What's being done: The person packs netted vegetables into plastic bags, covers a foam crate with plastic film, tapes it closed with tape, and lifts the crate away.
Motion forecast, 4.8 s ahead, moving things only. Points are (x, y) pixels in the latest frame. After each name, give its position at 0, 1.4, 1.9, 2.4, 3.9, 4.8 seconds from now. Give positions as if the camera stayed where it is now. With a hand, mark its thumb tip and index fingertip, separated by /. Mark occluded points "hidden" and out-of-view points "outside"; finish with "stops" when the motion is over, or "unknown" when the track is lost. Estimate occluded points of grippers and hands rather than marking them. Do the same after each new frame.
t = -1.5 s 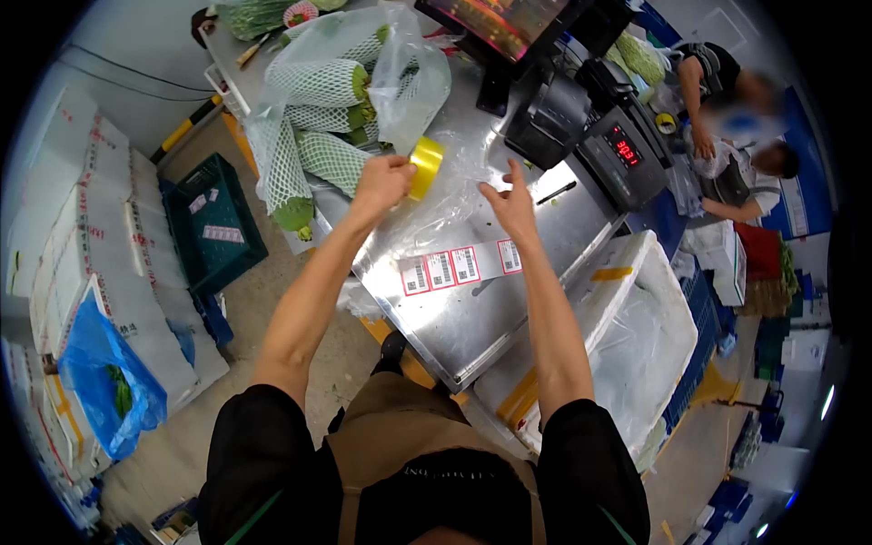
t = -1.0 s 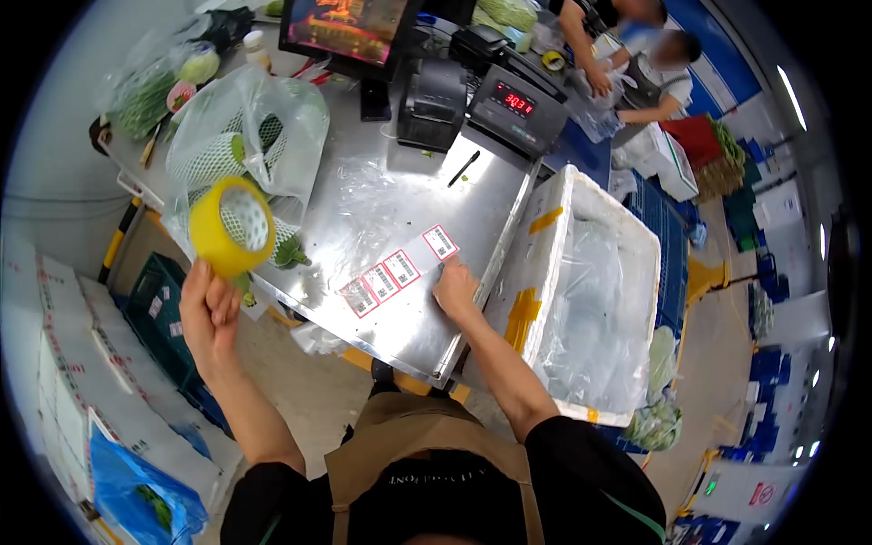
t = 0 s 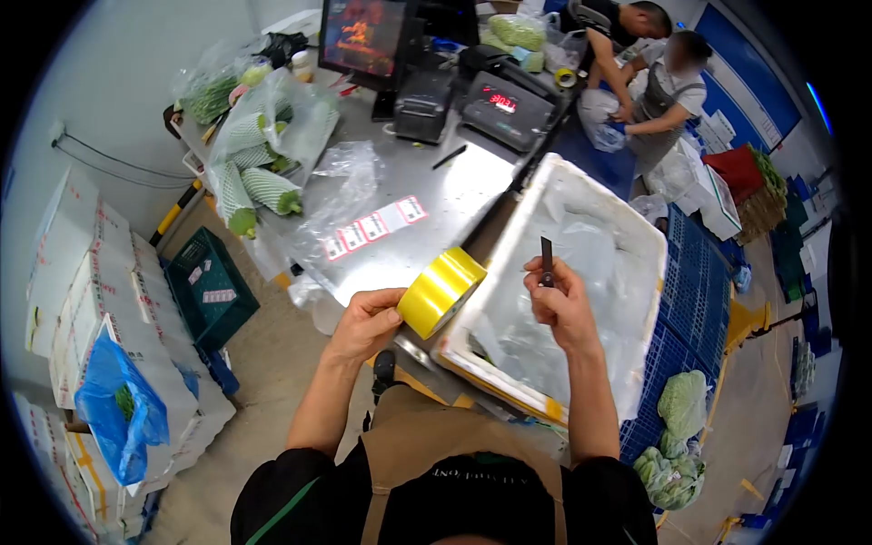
yellow tape roll: (440, 292) (694, 373) (716, 376) (717, 401) (733, 290) (720, 227)
thin dark cutter blade: (546, 262) (717, 388) (738, 387) (737, 391) (745, 287) (723, 207)
left hand: (395, 314)/(418, 292) (678, 400)/(687, 368) (714, 392)/(710, 379) (708, 411)/(721, 391) (735, 301)/(725, 286) (722, 231)/(715, 222)
right hand: (537, 290)/(533, 273) (714, 361)/(707, 365) (721, 388)/(713, 384) (722, 404)/(718, 394) (738, 295)/(741, 291) (719, 216)/(714, 217)

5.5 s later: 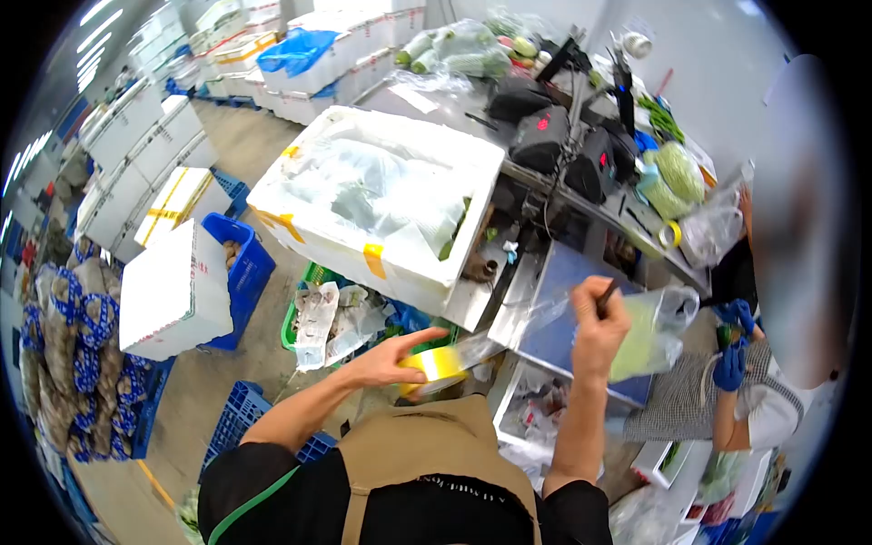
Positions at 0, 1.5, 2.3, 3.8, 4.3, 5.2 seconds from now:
yellow tape roll: (432, 369) (397, 193) (390, 311) (262, 284) (196, 178) (274, 276)
thin dark cutter blade: (606, 296) hidden (398, 296) hidden hidden hidden
left hand: (428, 382)/(444, 335) (408, 179)/(392, 180) (391, 289)/(393, 289) (258, 283)/(251, 263) (182, 188)/(192, 170) (277, 262)/(283, 263)
right hand: (578, 288)/(584, 297) (465, 151)/(461, 146) (408, 299)/(411, 304) (263, 257)/(268, 256) (401, 68)/(407, 68) (373, 90)/(382, 91)

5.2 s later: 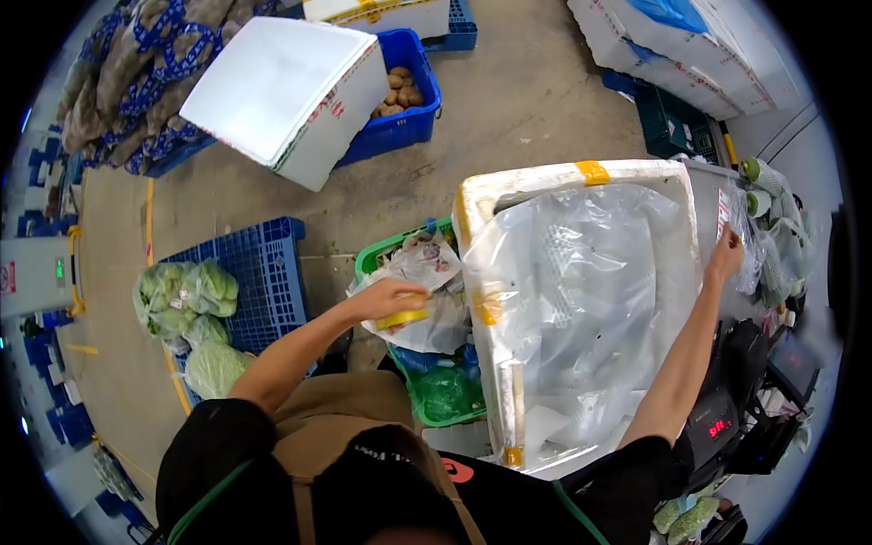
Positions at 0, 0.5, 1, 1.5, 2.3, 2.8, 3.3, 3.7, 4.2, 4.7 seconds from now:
yellow tape roll: (401, 313) (442, 290) (420, 283) (364, 356) (728, 265) (552, 73) (523, 116) (543, 184) (509, 157) (567, 83)
thin dark cutter blade: hidden (448, 315) (471, 292) (415, 338) hidden hidden hidden hidden hidden (592, 106)
left hand: (420, 305)/(426, 297) (459, 281)/(462, 280) (433, 275)/(431, 267) (376, 354)/(389, 354) (773, 385)/(784, 306) (607, 95)/(608, 92) (546, 110)/(548, 125) (560, 174)/(562, 180) (531, 152)/(533, 155) (606, 80)/(600, 86)
right hand: (727, 225)/(727, 231) (445, 323)/(447, 333) (457, 295)/(462, 309) (380, 361)/(396, 351) (588, 456)/(587, 459) (595, 520)/(594, 517) (509, 128)/(500, 139) (545, 162)/(532, 176) (542, 165)/(528, 175) (600, 87)/(604, 94)

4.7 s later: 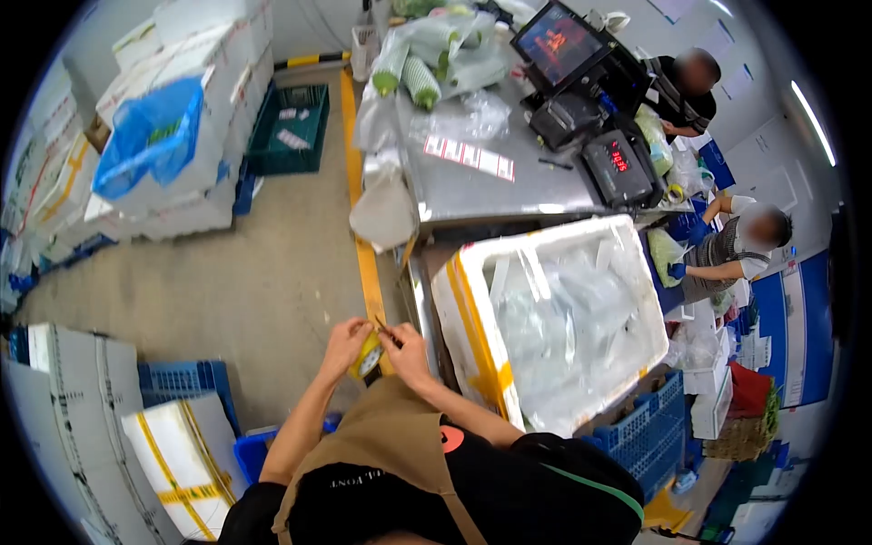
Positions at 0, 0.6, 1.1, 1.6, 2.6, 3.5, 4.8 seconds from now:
yellow tape roll: (367, 357) (363, 225) (440, 184) (539, 130) (536, 147) stops
thin dark cutter blade: (387, 331) (386, 224) (459, 200) (540, 198) (498, 184) stops
crumpled newspaper sheet: hidden hidden hidden hidden (391, 433) (391, 433) (426, 434)
left hand: (370, 325)/(369, 325) (372, 209)/(380, 202) (448, 169)/(448, 175) (539, 123)/(545, 123) (544, 203)/(548, 198) (552, 254)/(540, 231) (542, 229)/(526, 223)
right hand: (382, 336)/(385, 328) (379, 209)/(384, 213) (452, 170)/(456, 171) (530, 181)/(543, 185) (554, 302)/(584, 310) (591, 447)/(580, 440) (431, 449)/(442, 462)

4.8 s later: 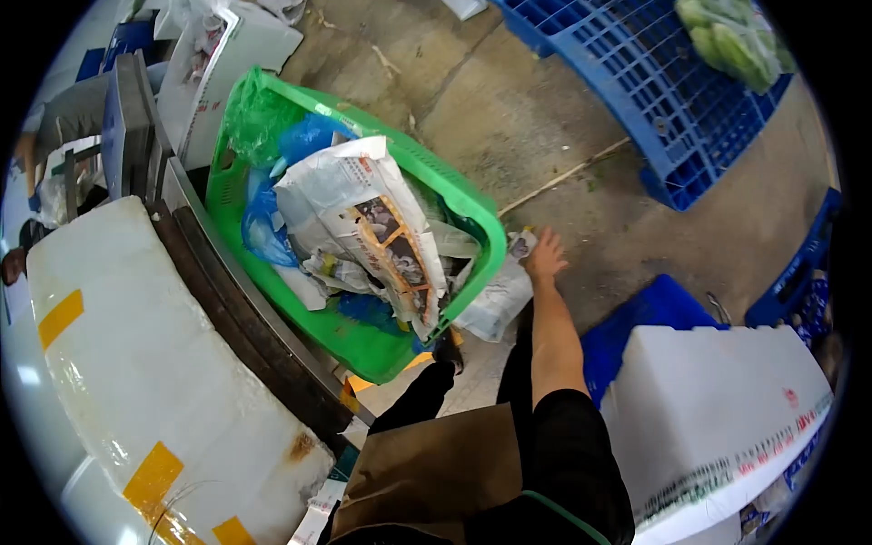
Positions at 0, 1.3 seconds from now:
crumpled newspaper sheet: (496, 294) (236, 352)
right hand: (526, 262)/(547, 227) (220, 360)/(221, 294)

